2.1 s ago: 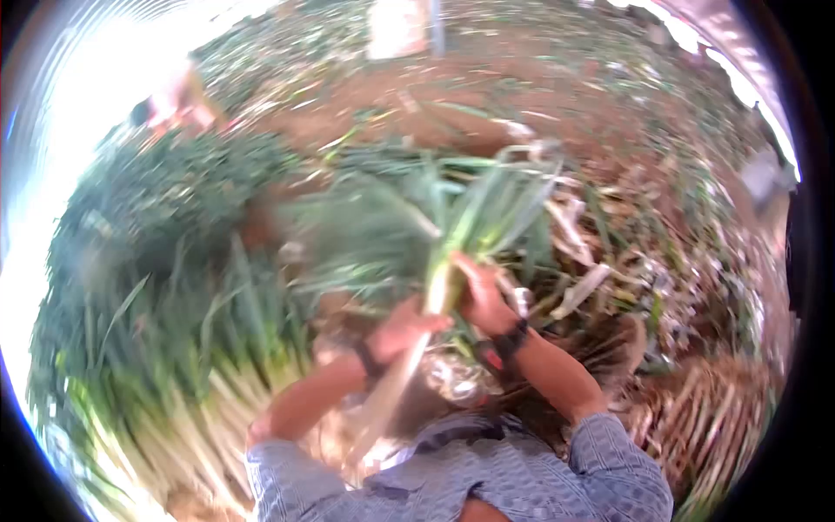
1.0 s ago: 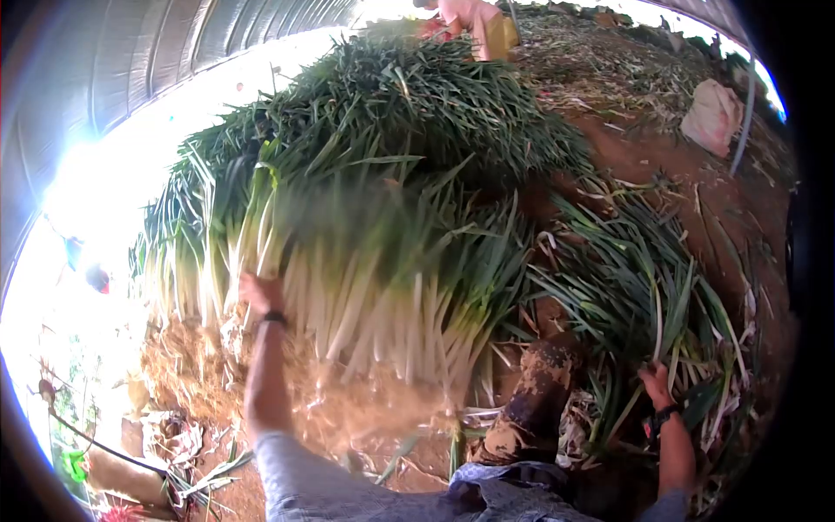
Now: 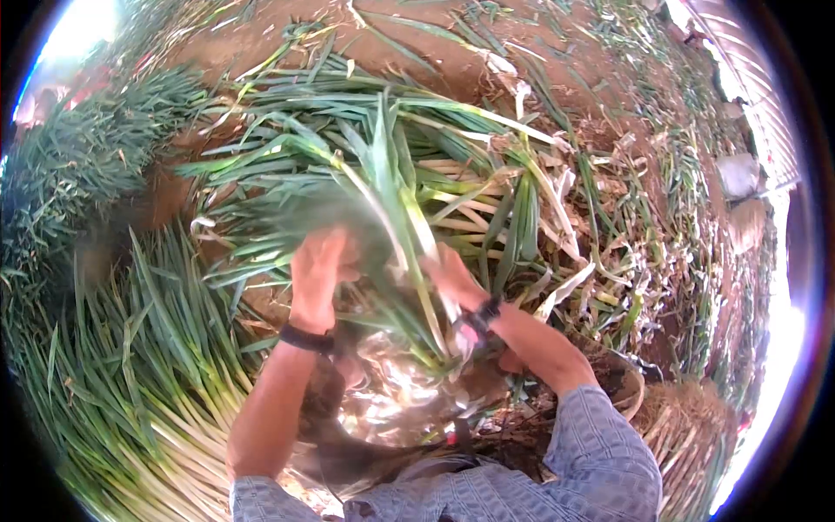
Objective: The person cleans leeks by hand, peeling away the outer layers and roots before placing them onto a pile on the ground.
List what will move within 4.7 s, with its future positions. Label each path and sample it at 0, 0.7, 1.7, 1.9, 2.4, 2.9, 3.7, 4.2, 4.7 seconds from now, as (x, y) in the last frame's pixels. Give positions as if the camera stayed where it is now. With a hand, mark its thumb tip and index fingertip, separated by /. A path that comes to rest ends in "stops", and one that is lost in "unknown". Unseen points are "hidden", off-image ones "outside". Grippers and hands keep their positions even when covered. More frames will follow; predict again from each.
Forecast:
bunch of thick leeks: (410, 215) (286, 260) (207, 288) (215, 285) (299, 263) (440, 289) (431, 248) (436, 240) (364, 201)
pair of slender leeks: (391, 235) hidden (346, 182) (346, 199) (353, 251) (457, 266) (430, 250) (434, 238) (370, 206)
left hand: (340, 229)/(345, 235) (371, 268)/(387, 259) (264, 303)/(278, 314) (270, 302)/(283, 308) (328, 262)/(338, 257) (453, 297)/(470, 297) (419, 216)/(424, 226) (440, 213)/(439, 230) (385, 195)/(375, 200)
right hand: (421, 262)/(424, 257) (488, 369)/(495, 355) (346, 238)/(356, 230) (346, 256)/(354, 251) (391, 353)/(377, 330) (477, 348)/(459, 341) (466, 413)/(444, 407) (502, 409)/(482, 396) (558, 504)/(549, 480)

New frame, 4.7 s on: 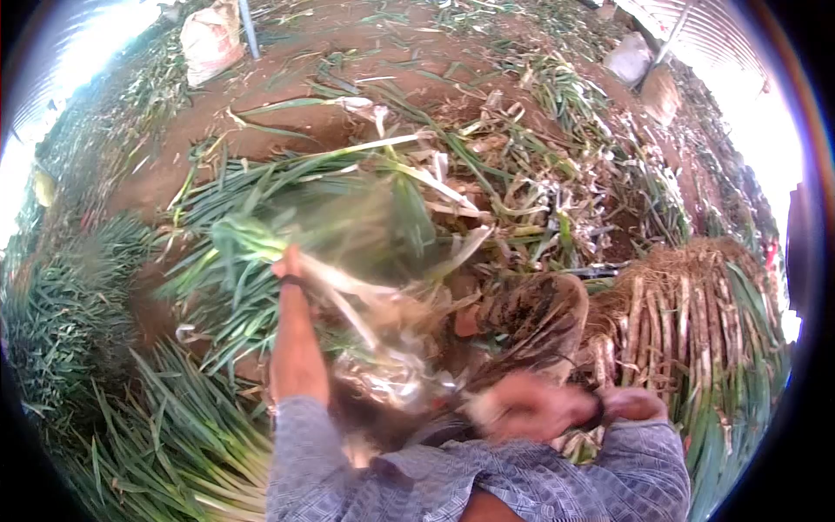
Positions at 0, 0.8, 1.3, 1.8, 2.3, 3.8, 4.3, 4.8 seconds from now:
bunch of thick leeks: (280, 254) (297, 254) (312, 271) (317, 254) (320, 251) (320, 290) (317, 311) (302, 316)
pair of slender leeks: (288, 257) (303, 255) (316, 269) (321, 252) (324, 249) (325, 288) (322, 309) hidden
long white-stemmed leek: (352, 149) (352, 149) (352, 149) (352, 149) (341, 170) (356, 109) (348, 209) (319, 301)
leek with pale yellowish stem: hidden hidden (386, 157) (374, 177) (386, 190) (352, 116) (343, 215) (315, 306)
left hand: (292, 244)/(289, 251) (308, 244)/(304, 254) (327, 264)/(321, 271) (337, 250)/(334, 256) (341, 245)/(338, 253) (333, 284)/(335, 288) (327, 307)/(336, 311) (324, 303)/(329, 304)
right hand: (474, 389)/(456, 371) (438, 413)/(452, 399) (472, 164)/(479, 161) (412, 197)/(408, 192) (397, 147)/(391, 134) (447, 183)/(444, 184) (413, 293)/(410, 296) (381, 370)/(385, 354)

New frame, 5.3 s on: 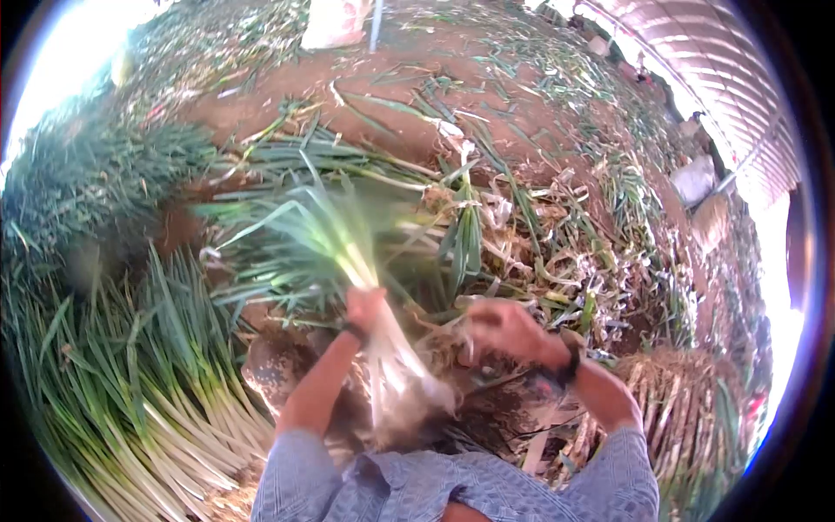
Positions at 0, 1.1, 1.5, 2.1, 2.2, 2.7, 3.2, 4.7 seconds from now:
bunch of thick leeks: (360, 271) (232, 267) hidden hidden hidden hidden hidden hidden
long white-stemmed leek: (368, 271) (274, 245) hidden hidden hidden hidden hidden hidden
thick leek with broad leaves: (467, 196) (467, 196) (467, 196) (467, 196) (467, 196) (467, 196) (475, 209) (313, 192)
left hand: (379, 291)/(371, 292) (261, 316)/(243, 278) unknown
right hand: (469, 329)/(466, 326) (488, 244)/(486, 244) (435, 268)/(438, 269) (457, 251)/(456, 249) (466, 252)/(464, 249) (438, 223)/(440, 212) (470, 232)/(485, 226) (401, 287)/(397, 287)

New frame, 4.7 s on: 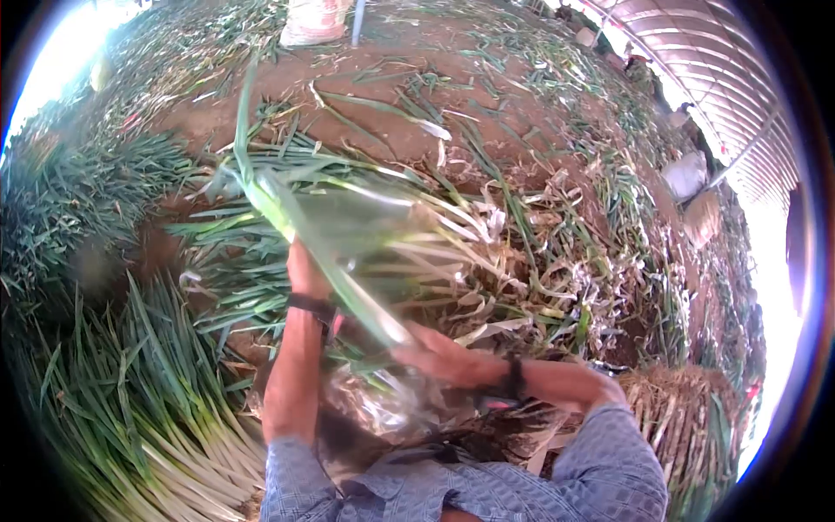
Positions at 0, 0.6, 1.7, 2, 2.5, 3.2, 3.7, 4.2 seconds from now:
thick leek with broad leaves: (290, 228) (302, 248) (343, 250) (338, 250) (331, 257) (330, 255) (332, 270) (344, 331)
pair of leeks with fibrous roots: (398, 248) hidden (380, 255) (355, 260) (375, 253) (364, 248) (378, 237) (385, 302)
left hand: (305, 229)/(318, 236) (314, 237)/(312, 244) (358, 268)/(358, 274) (352, 266)/(352, 273) (346, 273)/(345, 281) (345, 261)/(346, 273) (342, 276)/(338, 284) (354, 329)/(353, 332)
right hand: (395, 353)/(390, 345) (584, 270)/(591, 248) (427, 260)/(426, 244) (402, 267)/(407, 263) (428, 270)/(430, 258) (416, 261)/(417, 255) (400, 288)/(394, 288) (398, 349)/(392, 344)

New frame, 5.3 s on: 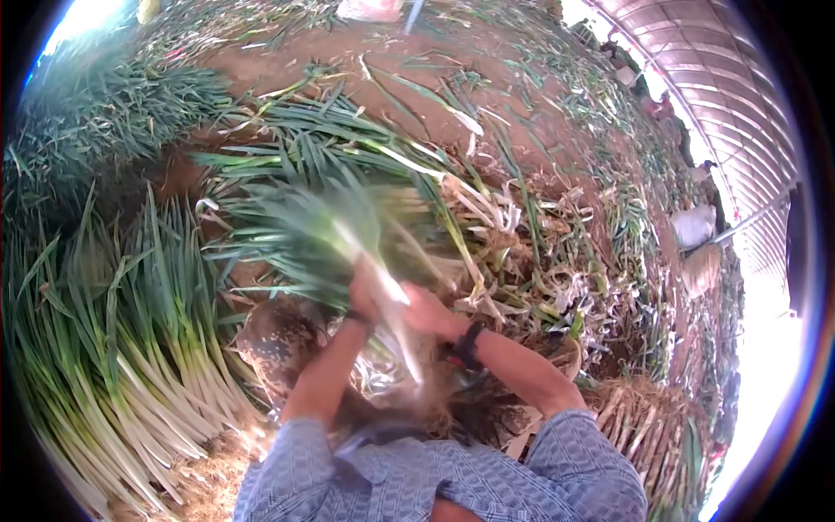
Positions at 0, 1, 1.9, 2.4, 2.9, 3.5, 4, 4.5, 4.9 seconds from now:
thick leek with broad leaves: (355, 254) (331, 228) (346, 220) (339, 227) (354, 248) (344, 262) (345, 316) (23, 341) hidden
pair of leeks with fibrous roots: (365, 258) (338, 235) (352, 226) (346, 233) (362, 250) (356, 265) (359, 318) (33, 323) hidden
left hand: (356, 258)/(371, 256) (358, 240)/(354, 237) (374, 237)/(371, 232) (369, 234)/(365, 225) (373, 257)/(385, 256) (361, 303)/(367, 296) (375, 439)/(317, 393) (142, 477)/(146, 432) unknown
right hand: (396, 301)/(401, 289) (510, 376)/(501, 352) (454, 333)/(459, 323) (479, 343)/(479, 321) (414, 319)/(400, 300) (409, 295)/(399, 289) (355, 307)/(339, 306) unknown

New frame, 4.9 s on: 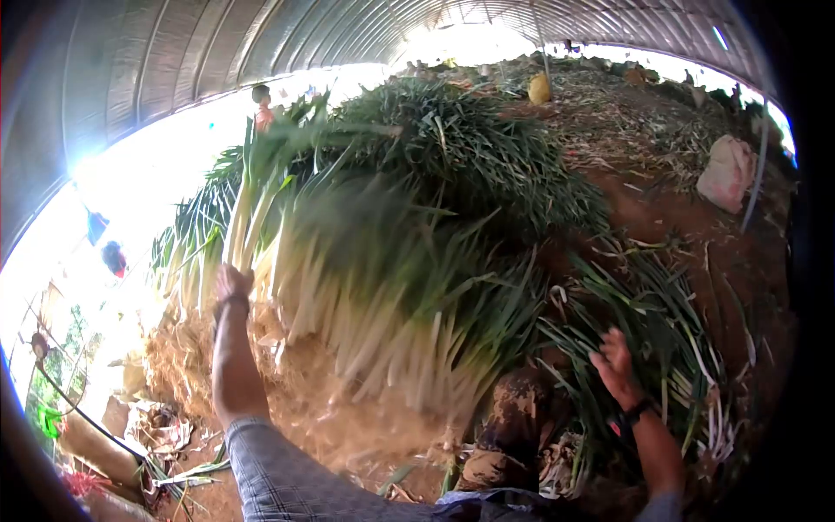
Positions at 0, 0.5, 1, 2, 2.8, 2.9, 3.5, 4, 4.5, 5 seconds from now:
thin yellow-green leek: hidden hidden (701, 419) (713, 403) hidden hidden hidden hidden hidden hidden
bunch of white-stemmed leeks: hidden hidden (699, 370) (694, 366) (662, 387) (665, 384) (644, 359) (649, 365) (643, 372) (668, 375)
left hand: (257, 270)/(234, 265) (530, 311)/(526, 297) (667, 364)/(666, 368) (674, 407)/(662, 420) (655, 401)/(650, 401) (661, 397)/(655, 398) (653, 357)/(648, 360) (655, 367)/(649, 371) (645, 379)/(641, 381) (650, 396)/(652, 402)
right hand: (595, 358)/(612, 331) (681, 398)/(680, 395) (690, 449)/(692, 448) (680, 438)/(677, 443) (637, 460)/(643, 454) (640, 457)/(647, 453) (681, 488)/(691, 472) (638, 459)/(639, 466) (619, 479)/(620, 481) (620, 436)/(627, 432)

